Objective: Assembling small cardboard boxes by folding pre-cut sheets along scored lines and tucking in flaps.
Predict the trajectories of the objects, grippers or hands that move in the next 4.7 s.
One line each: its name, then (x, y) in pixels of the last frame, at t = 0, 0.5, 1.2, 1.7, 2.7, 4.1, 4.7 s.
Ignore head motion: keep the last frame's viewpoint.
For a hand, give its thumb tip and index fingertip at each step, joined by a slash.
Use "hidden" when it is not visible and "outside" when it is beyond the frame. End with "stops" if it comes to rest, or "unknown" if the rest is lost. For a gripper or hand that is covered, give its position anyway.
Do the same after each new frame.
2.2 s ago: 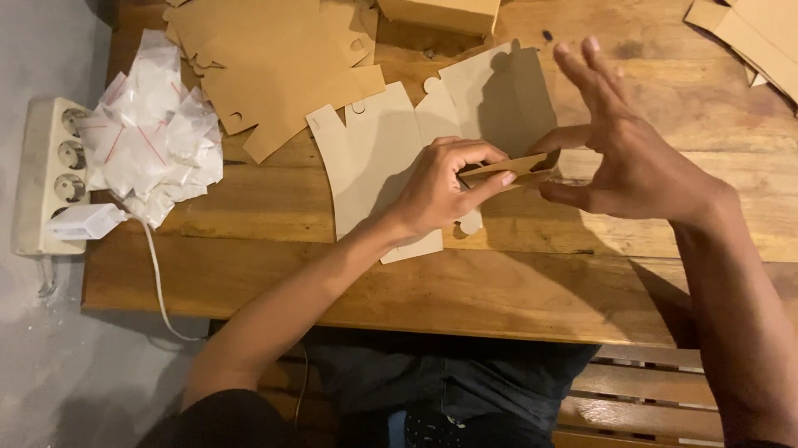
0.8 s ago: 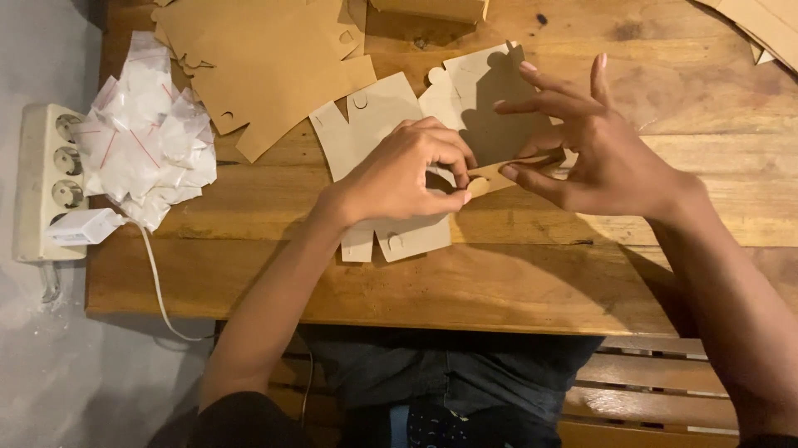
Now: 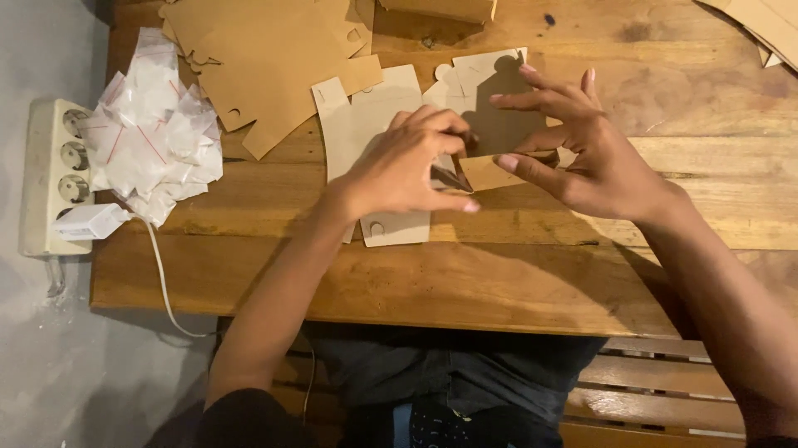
die-cut cardboard box blank, brown outside and white inside: (441, 144) (449, 146) (450, 149) (477, 146) (480, 153) (550, 219) (512, 148)
left hand: (473, 215)/(464, 160) (481, 194)/(474, 186) (485, 207)/(464, 201) (491, 217)/(480, 194) (498, 218)/(486, 205) (490, 187)/(489, 186) (428, 101)/(446, 130)
right hand: (501, 167)/(506, 171) (509, 162)/(512, 167) (495, 190)/(497, 184) (495, 192)/(494, 192) (516, 210)/(508, 195) (583, 171)/(563, 165) (561, 246)/(531, 172)

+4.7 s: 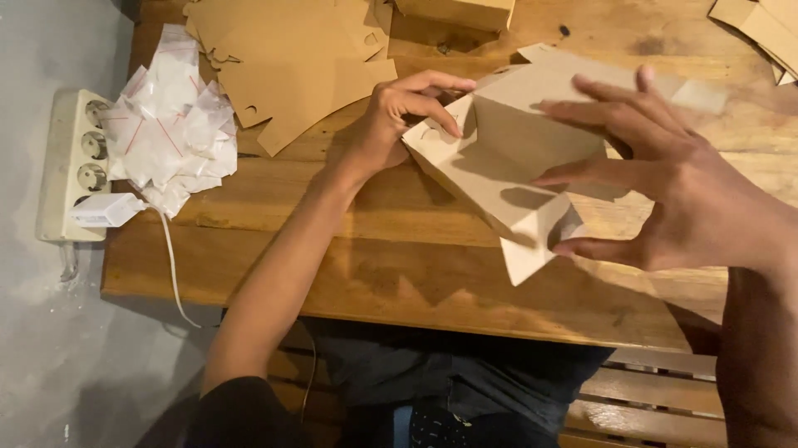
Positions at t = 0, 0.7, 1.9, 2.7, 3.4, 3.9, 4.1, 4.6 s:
die-cut cardboard box blank, brown outside and white inside: (524, 156) (553, 139) (569, 123) (567, 124) (570, 124) (563, 107) (559, 99) (558, 110)
left hand: (443, 107)/(460, 135) (498, 208)/(518, 148) (497, 170)/(486, 166) (505, 189)/(484, 182) (506, 193)/(494, 186) (496, 146)/(480, 150) (491, 142)/(486, 132) (493, 153)/(499, 134)
right hand: (570, 254)/(542, 179) (543, 231)/(498, 222) (544, 148)/(549, 158) (510, 178)/(503, 179) (514, 186)/(513, 182) (573, 153)/(575, 136) (578, 137)/(574, 131) (569, 171)/(560, 152)

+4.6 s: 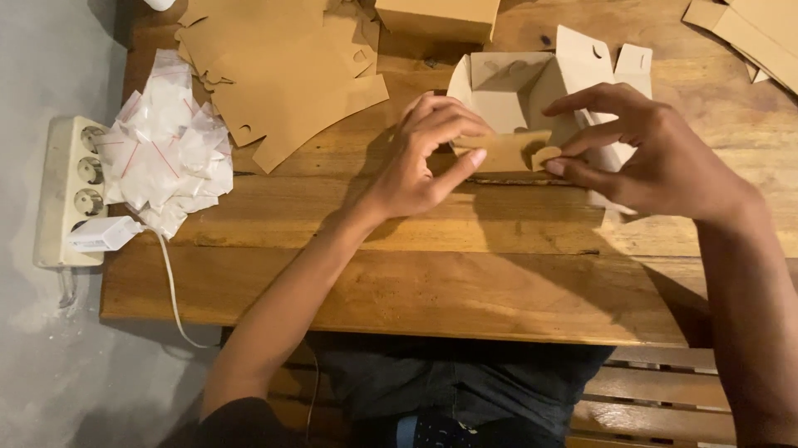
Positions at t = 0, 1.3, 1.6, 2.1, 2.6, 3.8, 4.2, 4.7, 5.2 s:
die-cut cardboard box blank, brown outside and white inside: (542, 117) (546, 120) (544, 118) (542, 125) (533, 123) (550, 135) (528, 107) (468, 105) (455, 125)
left hand: (482, 160)/(487, 142) (508, 174)/(508, 180) (508, 168)/(507, 175) (516, 185)/(521, 177) (511, 186)/(507, 180) (510, 182)/(499, 183) (519, 201)/(520, 197) (493, 170)/(489, 158) (501, 175)/(498, 156)
right hand: (557, 175)/(547, 157) (545, 191)/(541, 177) (526, 179)/(538, 179) (518, 190)/(536, 186) (528, 192)/(526, 185) (640, 138)/(636, 179) (657, 68)/(665, 59) (563, 145)/(563, 128) (567, 124)/(569, 117)

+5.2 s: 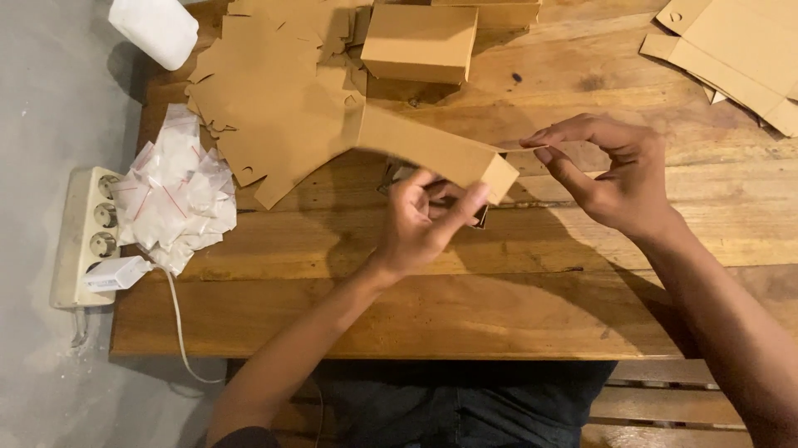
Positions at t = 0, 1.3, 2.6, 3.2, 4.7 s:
die-cut cardboard box blank, brown outside and white inside: (434, 159) (424, 166) (432, 164) (447, 160) (534, 136)
left hand: (476, 202)/(475, 185) (481, 195)/(478, 192) (485, 204)/(479, 201) (497, 208)/(488, 207) (442, 159)/(438, 150)
right hand: (535, 153)/(536, 147) (502, 184)/(508, 178) (486, 195)/(503, 184) (492, 203)/(522, 161) (605, 108)/(629, 68)

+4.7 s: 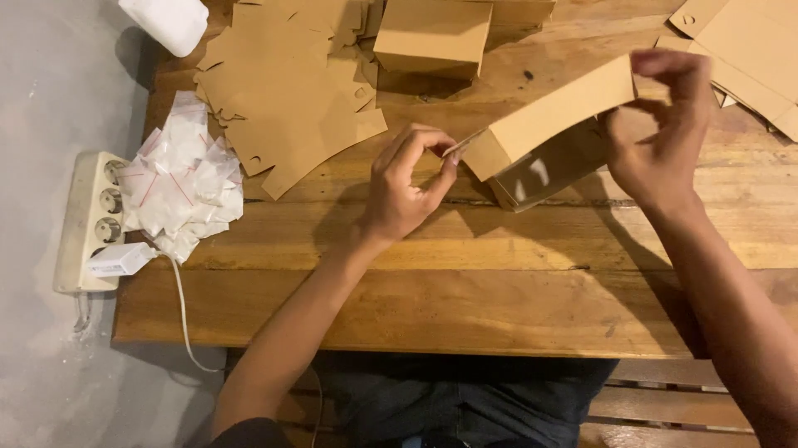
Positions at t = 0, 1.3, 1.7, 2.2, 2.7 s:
die-cut cardboard box blank, brown outside and white inside: (549, 134) (552, 142) (553, 142) (560, 141) (576, 152)
left hand: (454, 154)/(451, 146) (494, 189)/(487, 188) (492, 189)/(484, 188) (499, 198)/(493, 188) (494, 192)/(501, 184)
right hand: (620, 109)/(647, 69) (511, 185)/(511, 203) (504, 194)/(512, 194) (512, 186)/(524, 189) (511, 190)/(524, 189)

